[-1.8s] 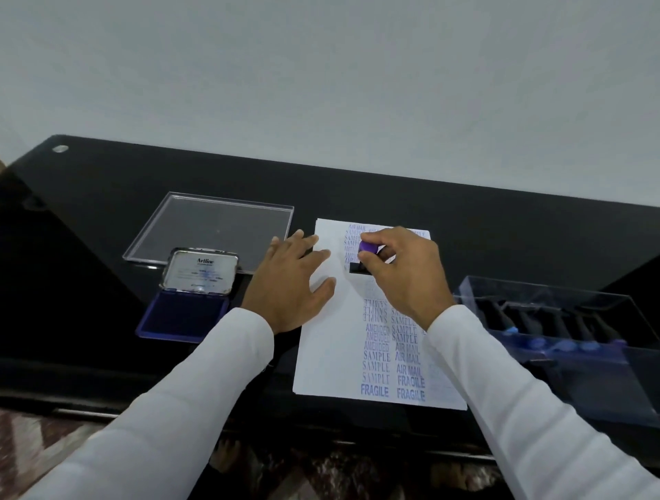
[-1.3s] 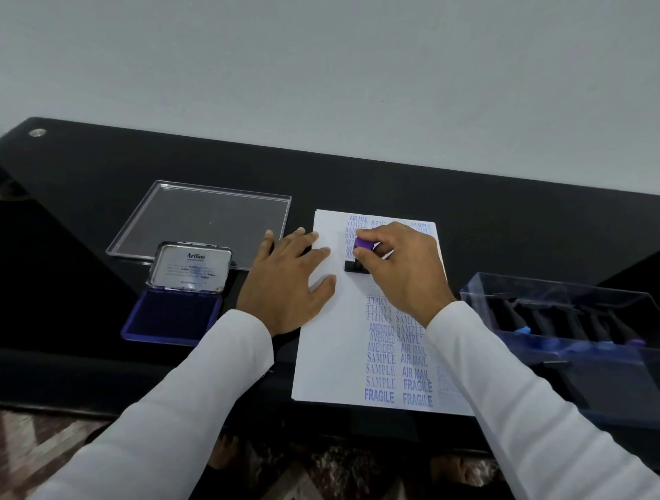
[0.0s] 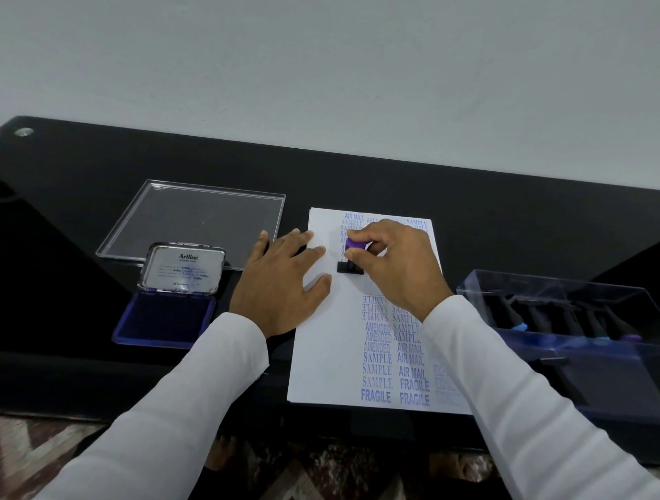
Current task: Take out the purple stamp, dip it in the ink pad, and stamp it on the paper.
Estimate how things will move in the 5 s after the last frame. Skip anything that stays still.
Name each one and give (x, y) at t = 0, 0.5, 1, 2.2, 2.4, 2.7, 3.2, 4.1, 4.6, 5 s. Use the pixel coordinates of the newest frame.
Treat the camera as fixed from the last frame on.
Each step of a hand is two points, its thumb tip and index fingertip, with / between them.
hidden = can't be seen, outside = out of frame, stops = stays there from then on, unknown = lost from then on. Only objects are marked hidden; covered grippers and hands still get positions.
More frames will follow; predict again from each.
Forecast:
purple-topped black stamp: (354, 257) (354, 258) (353, 257) (353, 257) (354, 258) (354, 257) (354, 257) (393, 246) stops
right hand: (349, 247)/(351, 233) (348, 255)/(351, 242) (348, 248)/(350, 234) (350, 249)/(352, 232) (349, 254)/(351, 238) (349, 250)/(351, 236) (349, 251)/(352, 233) (414, 234)/(410, 223) stops

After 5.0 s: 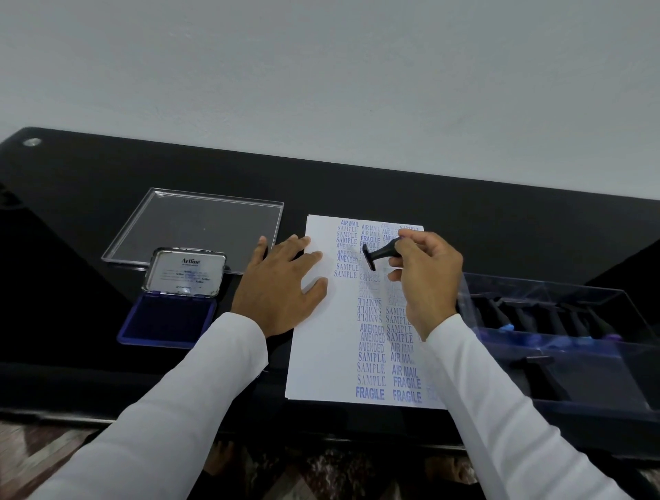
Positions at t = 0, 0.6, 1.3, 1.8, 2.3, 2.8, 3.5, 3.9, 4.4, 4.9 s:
purple-topped black stamp: (385, 250) (318, 254) (159, 294) (149, 307) (148, 307) (149, 305) (149, 304) (149, 310) (148, 306) (148, 304)
left hand: (324, 277)/(317, 253) (264, 282)/(255, 250) (109, 342)/(98, 294) (121, 345)/(110, 301) (118, 343)/(112, 306) stops
right hand: (404, 237)/(400, 229) (335, 237)/(333, 227) (154, 287)/(153, 262) (138, 302)/(140, 279) (138, 303)/(140, 283) (138, 297)/(141, 275) (136, 297)/(140, 272) (138, 309)/(140, 290) (137, 303)/(139, 278) (138, 299)/(142, 273)

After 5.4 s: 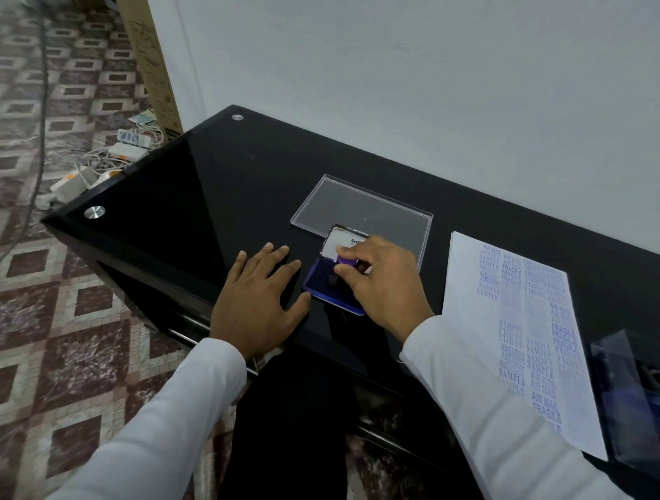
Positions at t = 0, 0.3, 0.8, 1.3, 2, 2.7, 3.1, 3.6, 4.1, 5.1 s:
purple-topped black stamp: (343, 268) (343, 269) (343, 269) (365, 260) (499, 294) (514, 289) (507, 290) stops
left hand: (308, 290)/(296, 260) (308, 290)/(297, 258) (307, 290)/(296, 260) (320, 283)/(309, 248) (446, 299)/(440, 267) (472, 297)/(464, 273) (469, 297)/(462, 273) stops
right hand: (340, 263)/(342, 246) (340, 266)/(342, 247) (340, 265)/(342, 245) (362, 262)/(365, 238) (500, 291)/(506, 269) (516, 283)/(518, 265) (509, 283)/(511, 266) (504, 282)/(504, 267) (508, 284)/(501, 279) (507, 289)/(502, 282)

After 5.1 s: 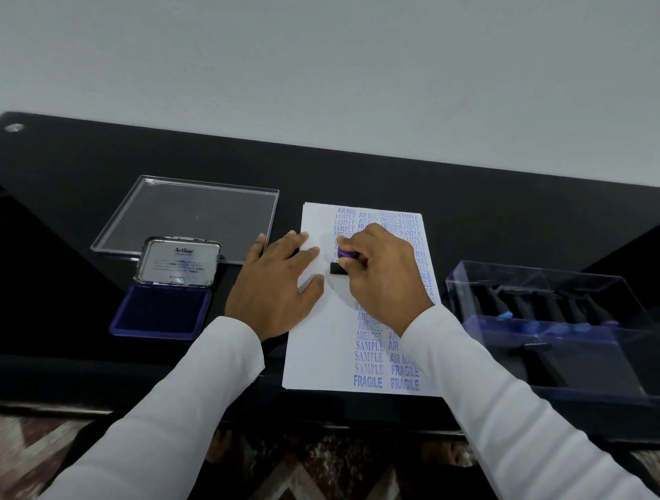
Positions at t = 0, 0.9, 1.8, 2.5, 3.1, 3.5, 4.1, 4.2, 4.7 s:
purple-topped black stamp: (345, 260) (346, 260) (345, 259) (348, 257) (376, 255) (376, 257) (434, 266) (470, 279) (577, 357)
left hand: (320, 275)/(314, 251) (319, 274)/(313, 251) (320, 275)/(314, 249) (320, 273)/(314, 247) (318, 273)/(314, 248) (319, 274)/(314, 248) (380, 285)/(369, 247) (414, 297)/(401, 257) (500, 353)/(491, 309)
right hand: (348, 255)/(342, 249) (348, 256)/(344, 247) (347, 252)/(343, 239) (349, 249)/(349, 231) (393, 248)/(394, 237) (393, 248)/(393, 236) (449, 256)/(454, 241) (479, 267)/(486, 253) (539, 346)/(560, 341)

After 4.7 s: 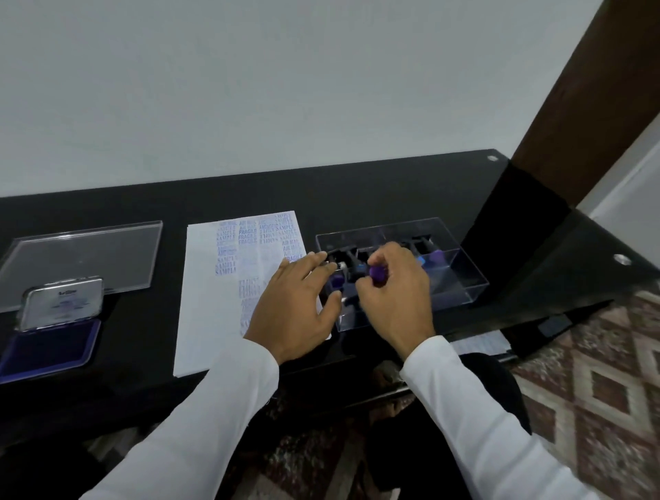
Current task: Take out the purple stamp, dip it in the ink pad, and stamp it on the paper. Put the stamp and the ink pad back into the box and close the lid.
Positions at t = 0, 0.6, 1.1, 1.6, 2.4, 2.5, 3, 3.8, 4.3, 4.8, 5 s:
purple-topped black stamp: (376, 274) hidden hidden (365, 308) hidden hidden hidden hidden hidden hidden hidden
Artline ink pad: (57, 326) (57, 326) (57, 326) (57, 326) (57, 326) (57, 326) (60, 326) (44, 345) (50, 346) (54, 345) (67, 334)
left hand: (339, 291)/(334, 263) (337, 293)/(332, 267) (338, 292)/(332, 265) (241, 295)/(235, 264) (30, 361)/(7, 330) (32, 363)/(9, 331) (37, 363)/(9, 331) (13, 374)/outside outside (5, 350)/(9, 351) (21, 340)/(22, 341)
right hand: (365, 278)/(371, 269) (370, 292)/(367, 291) (359, 283)/(362, 290) (260, 276)/(266, 255) (45, 338)/(56, 296) (47, 334)/(59, 289) (57, 311)/(75, 267) (57, 340)/(60, 330) (66, 338)/(80, 321) (71, 331)/(87, 326) (86, 319)/(97, 311)

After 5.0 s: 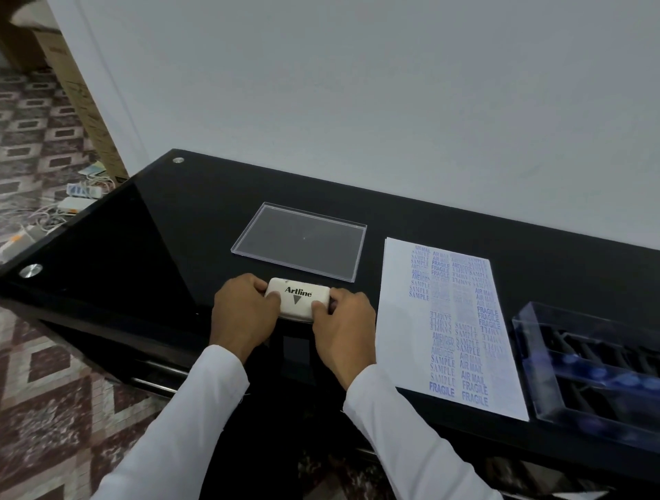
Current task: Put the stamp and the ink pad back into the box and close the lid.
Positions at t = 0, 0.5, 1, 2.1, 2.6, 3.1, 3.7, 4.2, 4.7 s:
Artline ink pad: (298, 299) (439, 306) (635, 369) outside outside outside outside outside hidden
left hand: (272, 290)/(271, 291) (422, 294)/(416, 287) (633, 361)/(627, 348) outside outside outside/(658, 399) (532, 346)/(525, 318) (318, 276)/(304, 250) (274, 240)/(258, 220)
right hand: (321, 295)/(323, 290) (486, 307)/(483, 318) outside outside outside outside (575, 350)/(578, 335) (361, 275)/(382, 247) (307, 247)/(335, 226)

